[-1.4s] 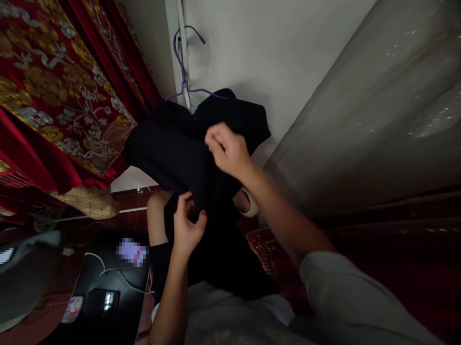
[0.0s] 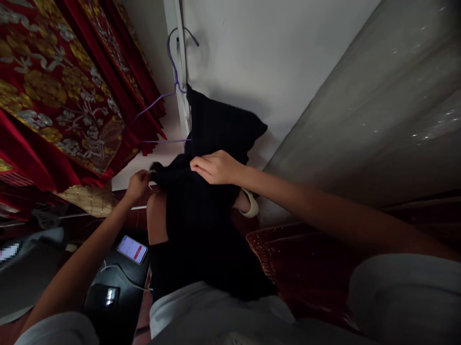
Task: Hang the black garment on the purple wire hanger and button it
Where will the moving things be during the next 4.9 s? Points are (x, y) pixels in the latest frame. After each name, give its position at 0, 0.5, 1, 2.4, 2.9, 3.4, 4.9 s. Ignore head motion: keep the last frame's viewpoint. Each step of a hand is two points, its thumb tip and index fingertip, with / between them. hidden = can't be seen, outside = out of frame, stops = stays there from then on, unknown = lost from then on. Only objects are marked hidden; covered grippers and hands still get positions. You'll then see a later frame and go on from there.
black garment: (205, 177) (213, 191) (208, 185) (215, 157) (202, 160) (185, 181) (181, 170)
purple wire hanger: (179, 94) (179, 94) (179, 94) (179, 94) (175, 82) (128, 108) (194, 86)
left hand: (153, 163)/(150, 172) (200, 152)/(202, 154) (186, 176)/(178, 183) (140, 108)/(138, 123) (138, 113)/(145, 114) (145, 117)/(131, 94) (160, 208)/(161, 206)
right hand: (193, 166)/(194, 170) (180, 174)/(177, 170) (209, 138)/(212, 141) unknown

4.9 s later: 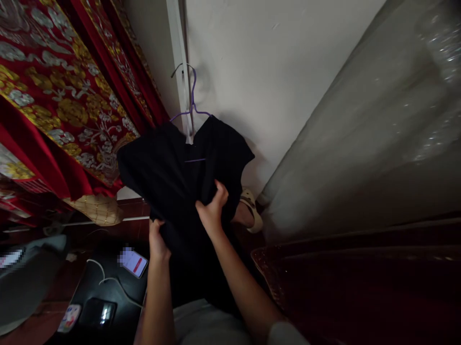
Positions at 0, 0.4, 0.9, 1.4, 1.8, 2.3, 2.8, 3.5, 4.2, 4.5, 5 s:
black garment: (184, 182) (200, 171) (198, 173) (196, 174) (195, 174) (195, 172) (195, 173) (197, 184) (194, 185) (195, 189) (196, 185)
left hand: (162, 218)/(163, 216) (193, 217)/(186, 209) (210, 218)/(210, 217) (205, 219)/(206, 216) (206, 220)/(205, 214) (207, 219)/(207, 214) (215, 216)/(219, 215) (194, 143)/(195, 130) (200, 135)/(201, 139) (200, 127)/(200, 133) (210, 132)/(203, 136)
right hand: (201, 197)/(215, 177) (206, 206)/(208, 210) (210, 209)/(218, 210) (207, 213)/(206, 210) (212, 213)/(207, 209) (213, 211)/(209, 207) (227, 95)/(226, 106) (203, 146)/(202, 133) (200, 129)/(202, 142) (202, 130)/(204, 139) (202, 128)/(206, 141)

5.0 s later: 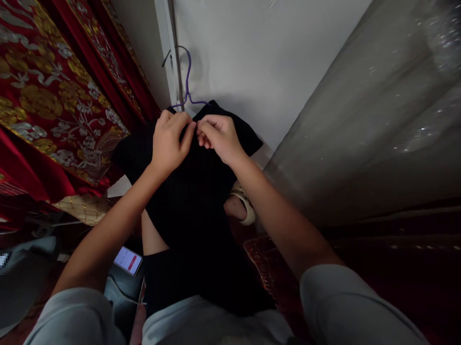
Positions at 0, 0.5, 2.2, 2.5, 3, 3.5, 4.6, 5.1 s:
black garment: (189, 184) (191, 183) (188, 197) (196, 192) (212, 169) (201, 170) (156, 217) (185, 169)
purple wire hanger: (187, 101) (187, 101) (187, 101) (187, 101) (182, 98) (184, 101) (123, 162) (170, 104)
right hand: (193, 124)/(199, 137) (205, 185)/(210, 190) (202, 142)/(202, 146) (215, 146)/(220, 151) unknown

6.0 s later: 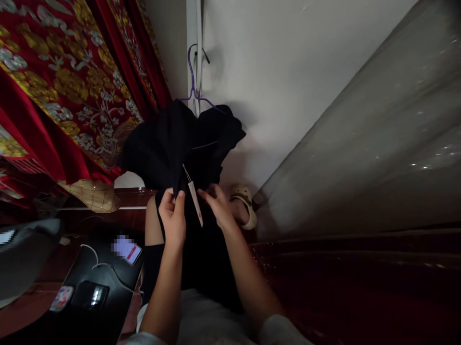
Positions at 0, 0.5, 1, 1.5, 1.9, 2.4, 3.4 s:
black garment: (184, 158) (187, 168) (204, 165) (207, 169) (202, 174) (189, 173) (207, 206)
left hand: (184, 190)/(183, 195) (206, 213)/(204, 209) (203, 210)/(205, 211) (209, 207)/(210, 209) (202, 118)/(204, 111) (119, 128)/(125, 142) (187, 202)/(180, 208)
right hand: (197, 191)/(203, 189) (213, 207)/(213, 222) (205, 207)/(203, 216) (195, 106)/(198, 114) (207, 102)/(216, 119) (200, 169)/(205, 176) (216, 163)/(208, 160)

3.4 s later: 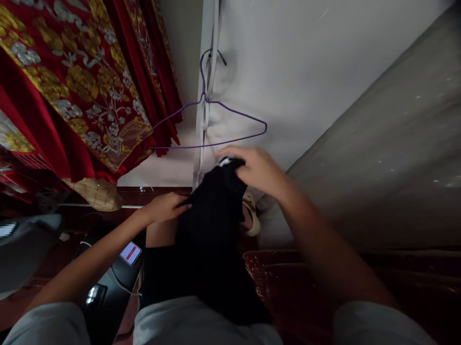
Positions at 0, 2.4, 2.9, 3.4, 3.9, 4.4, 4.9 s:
black garment: (212, 211) (231, 152) (195, 225) (192, 179) (198, 179) (184, 174) (207, 167)
purple wire hanger: (204, 103) (191, 83) (189, 155) (238, 94) (223, 97) stops
left hand: (191, 205)/(184, 211) (168, 119)/(169, 111) (214, 153)/(189, 158) (145, 152)/(163, 166) (159, 189)/(156, 186) (152, 207)/(141, 205) (207, 213)/(204, 208)
right hand: (224, 167)/(216, 164) (319, 88)/(280, 84) (205, 182)/(213, 139) (250, 155)/(274, 120) (247, 157)/(270, 116) (208, 203)/(211, 214) (209, 205)/(210, 221)

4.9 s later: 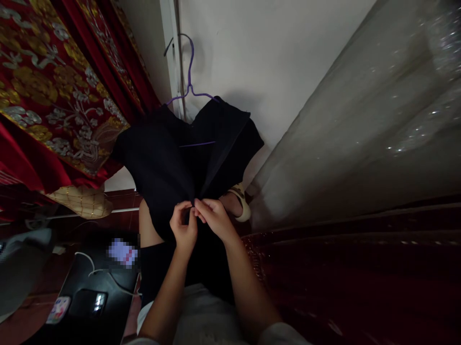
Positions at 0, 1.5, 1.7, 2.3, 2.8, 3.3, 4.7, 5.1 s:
black garment: (187, 163) (174, 177) (196, 190) (212, 205) (205, 199) (200, 182) (209, 170) (206, 147)
purple wire hanger: (190, 93) (190, 93) (190, 93) (190, 93) (190, 93) (208, 79) (182, 93) (199, 61)
right hand: (192, 200)/(197, 215) (196, 197)/(195, 206) (204, 199)/(205, 208) (216, 172)/(213, 175) (198, 142)/(207, 153) (232, 130)/(237, 140) (241, 134)/(238, 130) (272, 100)/(259, 111)

